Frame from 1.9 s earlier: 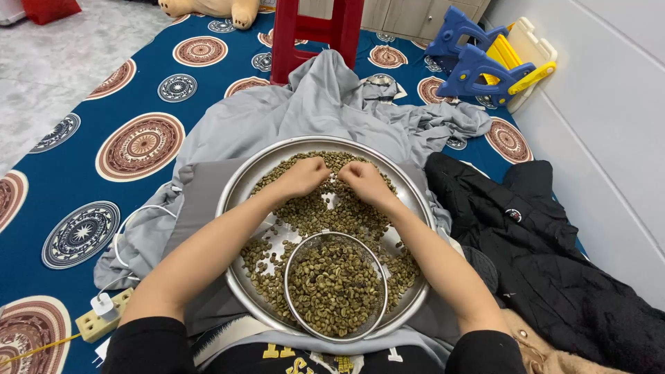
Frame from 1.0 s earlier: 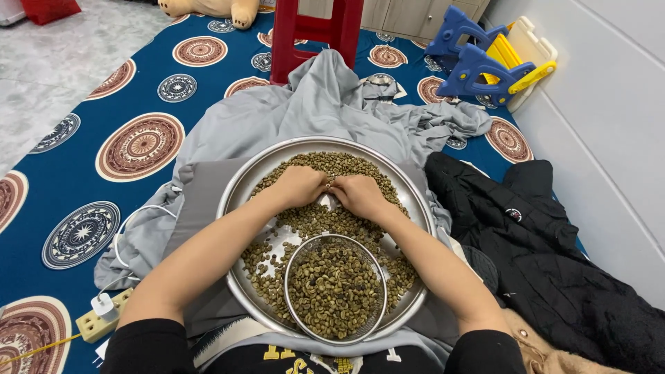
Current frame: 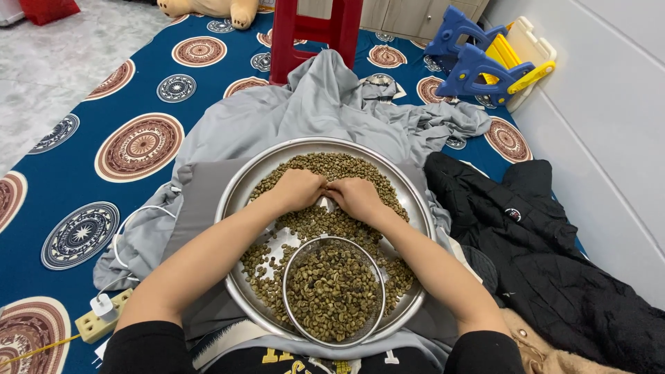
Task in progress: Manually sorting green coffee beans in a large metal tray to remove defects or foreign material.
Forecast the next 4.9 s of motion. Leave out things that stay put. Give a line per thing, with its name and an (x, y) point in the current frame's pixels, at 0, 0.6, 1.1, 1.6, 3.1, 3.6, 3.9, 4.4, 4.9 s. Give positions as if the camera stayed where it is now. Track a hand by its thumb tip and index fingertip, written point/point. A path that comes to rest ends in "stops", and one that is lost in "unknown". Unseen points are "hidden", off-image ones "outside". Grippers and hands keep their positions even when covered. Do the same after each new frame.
left hand: (321, 189)/(319, 189) (315, 165)/(314, 174) (319, 193)/(318, 189) (321, 188)/(318, 185) (324, 184)/(319, 180) (314, 159)/(314, 169) (321, 165)/(312, 179) (327, 181)/(323, 187) (315, 186)/(318, 186)
right hand: (331, 192)/(329, 190) (347, 168)/(353, 175) (334, 190)/(331, 182) (331, 192)/(335, 191) (335, 185)/(337, 189) (359, 175)/(351, 176) (341, 189)/(335, 186) (340, 175)/(337, 176) (341, 183)/(337, 180)

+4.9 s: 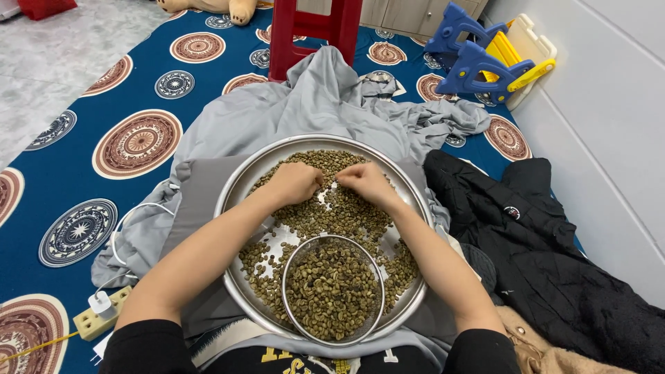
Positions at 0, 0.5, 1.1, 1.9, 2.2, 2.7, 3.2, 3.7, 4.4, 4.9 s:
left hand: (315, 184)/(317, 185) (315, 186)/(318, 187) (320, 186)/(323, 184) (312, 159)/(315, 165) (321, 186)/(326, 189) (318, 188)/(314, 192) (320, 185)/(316, 184) (315, 163)/(312, 167) (319, 194)/(321, 196) (324, 176)/(321, 182)
right hand: (341, 182)/(337, 178) (332, 188)/(331, 186) (335, 186)/(334, 184) (344, 169)/(339, 174) (347, 175)/(341, 179) (331, 195)/(332, 191) (335, 190)/(333, 189) (336, 182)/(334, 180) (334, 198)/(330, 195) (348, 178)/(343, 183)

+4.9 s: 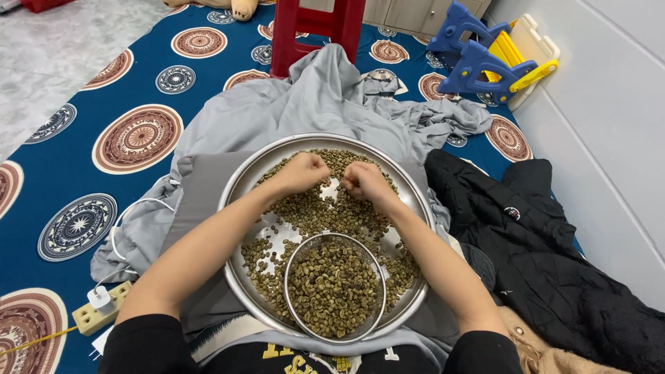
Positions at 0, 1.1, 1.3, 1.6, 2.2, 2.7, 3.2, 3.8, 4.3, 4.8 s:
left hand: (325, 172)/(322, 179) (324, 190)/(327, 190) (322, 195)/(325, 194) (322, 195)/(325, 193) (329, 195)/(330, 195) (330, 166)/(328, 177) (325, 174)/(327, 181) (330, 197)/(332, 196) (321, 166)/(322, 166) (324, 181)/(330, 182)
right hand: (349, 175)/(345, 180) (340, 181)/(340, 183) (342, 185)/(341, 185) (339, 187)/(339, 188) (352, 172)/(355, 176) (346, 179)/(340, 182) (336, 187)/(334, 186) (346, 180)/(344, 177) (344, 188)/(344, 183) (360, 164)/(356, 172)

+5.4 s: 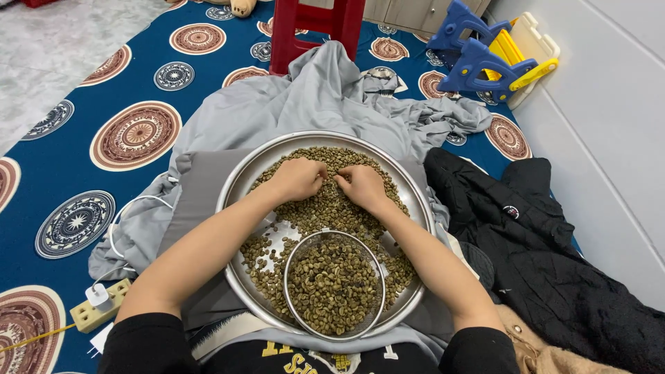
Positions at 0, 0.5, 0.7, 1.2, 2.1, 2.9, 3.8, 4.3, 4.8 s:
left hand: (318, 177)/(321, 178) (315, 171)/(320, 171) (317, 173)/(325, 172) (313, 169)/(317, 174) (306, 174)/(304, 175) (315, 179)/(312, 181) (314, 175)/(307, 184) (316, 181)/(307, 187) (320, 170)/(315, 174)
right hand: (340, 178)/(339, 173) (334, 175)/(333, 176) (350, 154)/(346, 155) (339, 173)/(333, 169) (357, 151)/(354, 153) (325, 183)/(326, 181) (332, 179)/(324, 175) (333, 180)/(332, 180) (340, 163)/(337, 168)

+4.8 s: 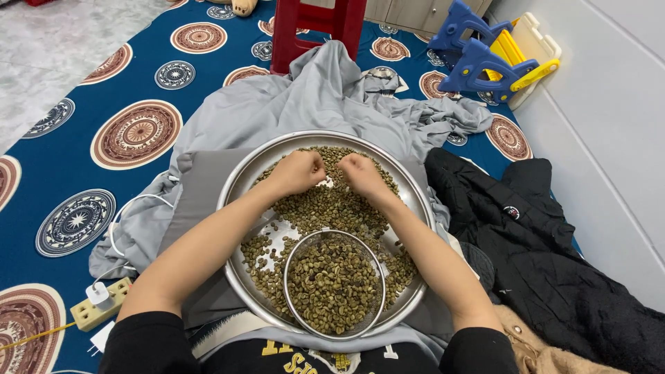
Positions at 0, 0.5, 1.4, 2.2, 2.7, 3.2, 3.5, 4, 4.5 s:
left hand: (321, 170)/(316, 174) (315, 175)/(316, 183) (307, 146)/(306, 152) (320, 175)/(320, 176) (307, 149)/(306, 152) (311, 165)/(318, 163) (311, 174)/(318, 178) (320, 175)/(323, 175) (320, 173)/(320, 172)
right hand: (341, 163)/(338, 168) (342, 172)/(334, 171) (361, 157)/(360, 156) (336, 177)/(332, 176) (353, 160)/(351, 155) (349, 164)/(347, 160) (337, 177)/(332, 174) stops

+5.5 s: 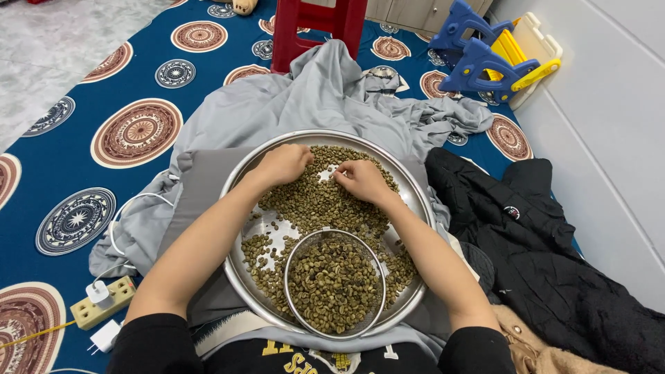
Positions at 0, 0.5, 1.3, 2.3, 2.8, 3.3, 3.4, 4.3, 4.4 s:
pile of green coffee beans: (328, 197) (329, 198) (329, 199) (328, 196) (327, 196) (328, 196) (327, 196) (339, 205) (346, 204)
left hand: (307, 157)/(307, 161) (311, 171)/(310, 171) (326, 165)/(333, 178) (286, 177)/(290, 167) (284, 184)/(289, 167) (284, 184)/(288, 167) (284, 184)/(288, 166) (348, 163)/(355, 144) (357, 182)/(362, 162)
right hand: (339, 174)/(337, 177) (339, 173)/(337, 175) (329, 169)/(329, 167) (329, 168)/(323, 166) (326, 173)/(327, 173) (321, 173)/(321, 173) (324, 174)/(323, 174) (342, 170)/(332, 167) (346, 138)/(338, 134)

